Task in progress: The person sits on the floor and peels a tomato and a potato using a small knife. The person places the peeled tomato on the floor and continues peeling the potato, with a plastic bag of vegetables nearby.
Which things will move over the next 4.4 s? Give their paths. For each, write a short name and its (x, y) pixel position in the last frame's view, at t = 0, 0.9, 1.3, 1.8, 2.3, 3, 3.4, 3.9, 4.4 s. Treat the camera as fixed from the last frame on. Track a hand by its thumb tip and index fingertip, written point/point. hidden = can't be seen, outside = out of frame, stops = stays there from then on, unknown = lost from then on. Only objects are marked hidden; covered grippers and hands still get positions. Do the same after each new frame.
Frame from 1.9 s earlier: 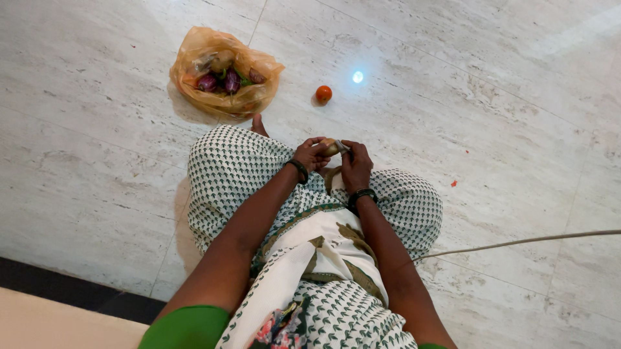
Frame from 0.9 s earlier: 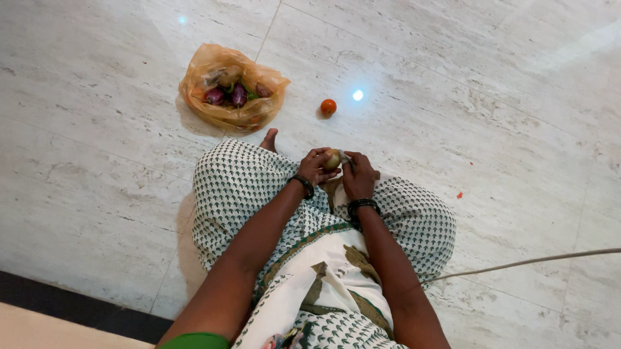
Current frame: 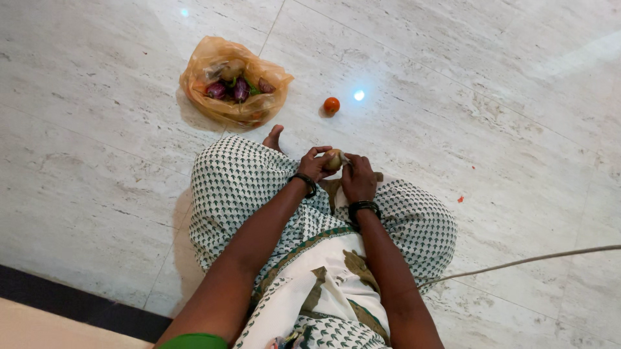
brown potato: (333, 159) (331, 151) (342, 151) (338, 144) (342, 144) (340, 149) stops
left hand: (331, 153)/(329, 149) (329, 146)/(323, 140) (337, 147)/(337, 136) (337, 142)/(340, 133) (338, 140)/(341, 135) (338, 143)/(342, 135) (335, 145)/(339, 137) (334, 142)/(339, 137) (336, 142)/(342, 145)

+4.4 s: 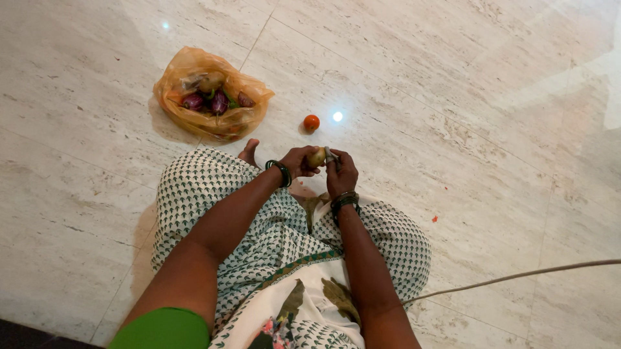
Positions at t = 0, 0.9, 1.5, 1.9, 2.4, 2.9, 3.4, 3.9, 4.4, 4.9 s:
brown potato: (316, 156) (311, 154) (313, 154) (315, 152) (314, 150) (314, 152) (312, 164) (313, 151) (314, 146) (315, 140)
small gray knife: (330, 156) (318, 158) (325, 156) (321, 156) (314, 157) (322, 157) (331, 157) (339, 165) (344, 164) (341, 170)
left hand: (314, 147)/(320, 152) (309, 138)/(316, 157) (312, 140)/(318, 157) (312, 142)/(315, 150) (309, 141)/(312, 146) (310, 146)/(313, 144) (310, 162)/(306, 158) (313, 160)/(307, 148) (331, 138)/(334, 124) (258, 99)/(255, 94)
right hand: (331, 158)/(331, 150) (321, 164)/(321, 154) (327, 159)/(328, 151) (323, 163)/(323, 153) (319, 165)/(317, 154) (324, 162)/(324, 152) (332, 159)/(333, 151) (339, 167)/(339, 159) (345, 166)/(345, 158) (341, 173)/(342, 165)

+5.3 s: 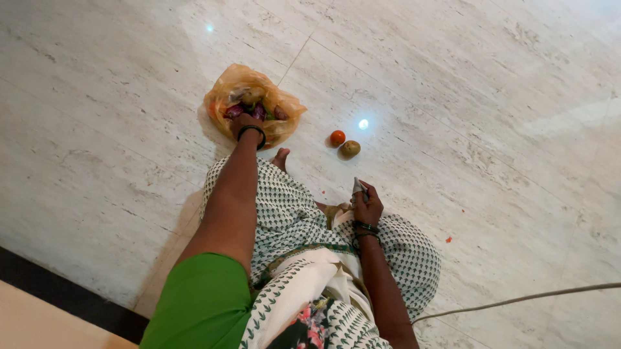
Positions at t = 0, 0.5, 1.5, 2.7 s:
small gray knife: (358, 187) (357, 192) (358, 191) (342, 192)
small purple eggplant: (258, 113) (258, 113) (344, 191) (331, 195)
left hand: (260, 115)/(248, 120) (262, 120)/(251, 120) (328, 201)/(327, 203) (323, 195)/(322, 183)
right hand: (359, 189)/(359, 181) (357, 193)/(358, 184) (357, 187)/(357, 174) (339, 185)/(338, 177)

